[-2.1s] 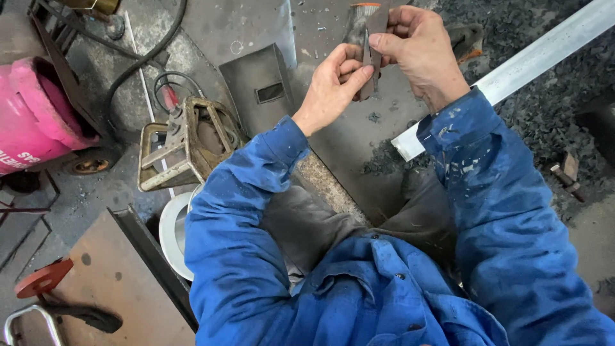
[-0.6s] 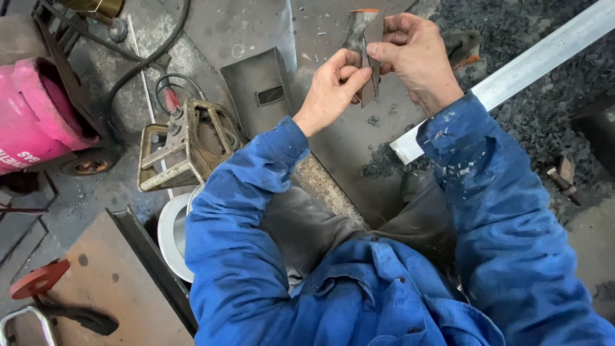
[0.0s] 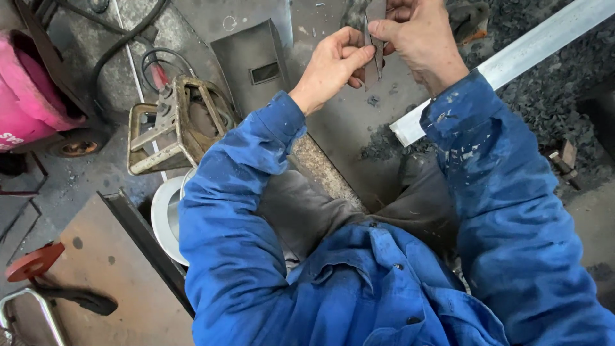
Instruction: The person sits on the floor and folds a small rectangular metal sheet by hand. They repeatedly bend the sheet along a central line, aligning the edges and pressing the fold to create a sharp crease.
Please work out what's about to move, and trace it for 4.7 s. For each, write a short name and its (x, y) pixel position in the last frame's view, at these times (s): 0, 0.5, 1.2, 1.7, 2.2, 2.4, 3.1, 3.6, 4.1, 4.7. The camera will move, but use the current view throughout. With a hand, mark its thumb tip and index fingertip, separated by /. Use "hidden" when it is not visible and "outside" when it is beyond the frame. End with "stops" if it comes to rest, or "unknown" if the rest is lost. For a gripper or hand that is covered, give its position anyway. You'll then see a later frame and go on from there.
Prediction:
tapered rusty metal plate: (370, 56) (369, 61) (352, 41) (353, 18) (348, 12) (338, 17) stops
tapered rusty metal plate: (377, 17) (372, 21) (368, 17) (380, 12) (371, 12) (367, 14) (371, 6) (373, 1) stops
left hand: (372, 49)/(369, 47) (371, 51)/(369, 50) (368, 50)/(352, 45) (344, 26)/outside (349, 37)/outside (351, 36)/outside (346, 28)/(333, 2) (345, 29)/outside (345, 32)/outside (337, 24)/outside
right hand: (372, 26)/(377, 10) (371, 30)/(380, 21) (380, 20)/(374, 8) (375, 26)/outside (385, 22)/(376, 1) (388, 22)/(379, 1) (391, 14)/outside (385, 8)/outside (384, 10)/outside (384, 10)/outside

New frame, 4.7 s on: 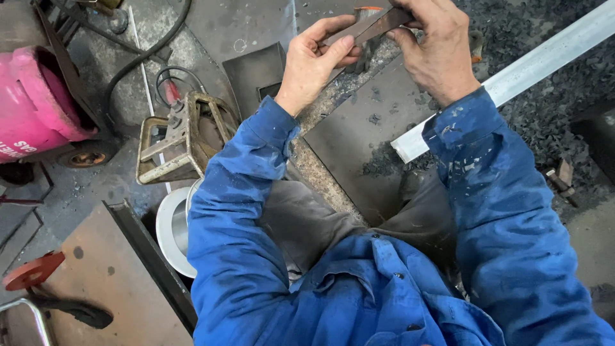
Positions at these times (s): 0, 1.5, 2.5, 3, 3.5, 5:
tapered rusty metal plate: (350, 33) (351, 45) (357, 47) (354, 50) (354, 51) (362, 49)
left hand: (348, 41)/(352, 18) (340, 35)/(356, 27) (343, 46)/(355, 36) (343, 46)/(357, 39) (342, 45)/(357, 38) (353, 49)/(359, 31)
right hand: (393, 30)/(395, 1) (393, 35)/(393, 9) (393, 38)/(402, 3) (392, 40)/(398, 6) (393, 42)/(396, 9) (403, 20)/(400, 19)

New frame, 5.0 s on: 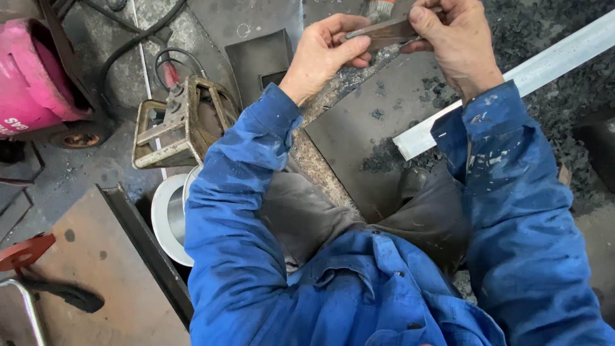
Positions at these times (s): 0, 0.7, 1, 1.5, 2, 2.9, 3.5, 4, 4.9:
tapered rusty metal plate: (373, 42) (370, 44) (372, 42) (369, 39) (369, 40) (368, 44) (364, 26) (354, 28) (358, 23)
tapered rusty metal plate: (396, 28) (396, 27) (399, 25) (400, 17) (396, 21) (396, 23) (400, 12) (391, 18) (395, 15)
left hand: (364, 41)/(370, 23) (353, 25)/(370, 16) (349, 19)/(372, 16) (344, 20)/(366, 16) (334, 18)/(365, 17) (340, 20)/(367, 21) (347, 20)/outside (326, 5)/(350, 13) (333, 9)/(348, 14)
right hand: (417, 13)/(413, 12) (418, 7)/(410, 3) (424, 2)/(414, 7) outside (417, 11)/(413, 1) outside/(411, 4) outside (425, 9)/outside (427, 8)/outside

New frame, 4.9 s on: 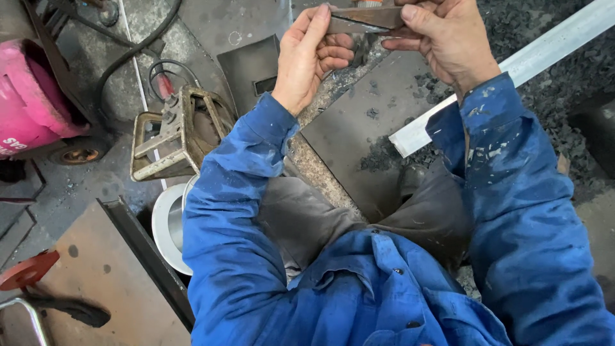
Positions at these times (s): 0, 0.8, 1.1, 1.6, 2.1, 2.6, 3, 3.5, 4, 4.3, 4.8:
tapered rusty metal plate: (344, 26) (321, 4) (348, 11) (349, 28) (353, 35) (360, 36) (360, 41) (368, 52) (371, 65) (373, 64) (372, 79)
tapered rusty metal plate: (381, 16) (398, 7) (382, 31) (387, 26) (387, 30) (395, 27) (397, 28) (394, 33) (390, 41) stops
left hand: (318, 14)/(334, 17) (301, 8)/(314, 19) (314, 13)/(328, 8) (333, 39)/(340, 10) (344, 45)/(349, 15) (346, 41)/(357, 18) (344, 45)/(359, 20) (358, 56)/(366, 39) (373, 71)/(376, 56) (377, 73)/(369, 67) (380, 74)/(372, 65)
right hand: (411, 8)/outside outside (404, 11)/(396, 4) (413, 2)/(405, 5) (404, 18)/(405, 8) (417, 9)/(417, 1) (421, 11)/(419, 1) (402, 22)/(403, 5) (391, 26)/(395, 12) (392, 29)/(394, 20) (382, 27)/(391, 29)

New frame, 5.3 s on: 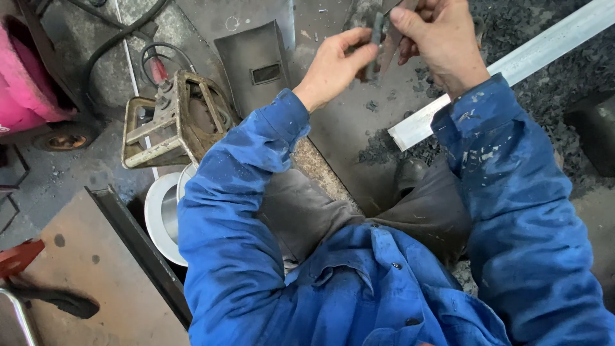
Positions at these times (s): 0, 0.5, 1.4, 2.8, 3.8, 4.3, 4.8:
tapered rusty metal plate: (374, 46) (372, 62) (371, 60) (352, 59) (360, 63) (356, 64) (354, 62)
tapered rusty metal plate: (393, 34) (392, 34) (408, 25) (368, 51) (370, 44) (373, 58) (369, 65)
left hand: (377, 54)/(381, 46) (371, 45)/(380, 29) (370, 46)/(379, 28) (359, 33)/(368, 44) (362, 40)/(365, 41) (357, 32)/(367, 24) (355, 29)/(363, 24)
right hand: (396, 15)/(398, 19) (396, 14)/(397, 17) outside/(425, 6) (372, 48)/(386, 4) (372, 47)/(375, 29) (373, 51)/(373, 26) (368, 59)/(366, 33)

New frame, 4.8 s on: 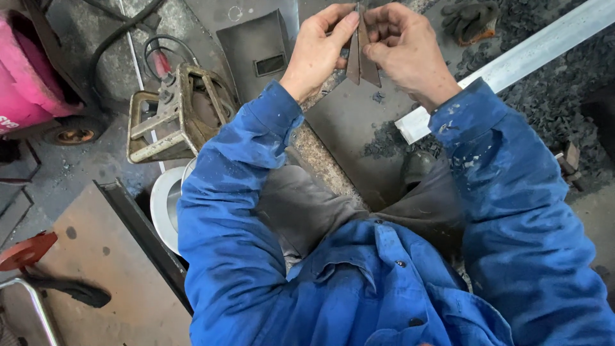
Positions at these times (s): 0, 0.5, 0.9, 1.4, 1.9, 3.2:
tapered rusty metal plate: (354, 53) (355, 55) (356, 56) (357, 56) (349, 61) (330, 30)
tapered rusty metal plate: (369, 56) (369, 56) (371, 58) (377, 49) (361, 69) (411, 15)
left hand: (353, 19)/(362, 12) (349, 19)/(358, 8) (350, 19)/(357, 16) (353, 23)/(359, 16) (348, 31)/(356, 29) (319, 5)/(317, 10)
right hand: (368, 49)/(365, 22) (371, 48)/(362, 23) (370, 48)/(365, 26) (387, 37)/(372, 22) (367, 51)/(354, 32) (390, 21)/(399, 13)

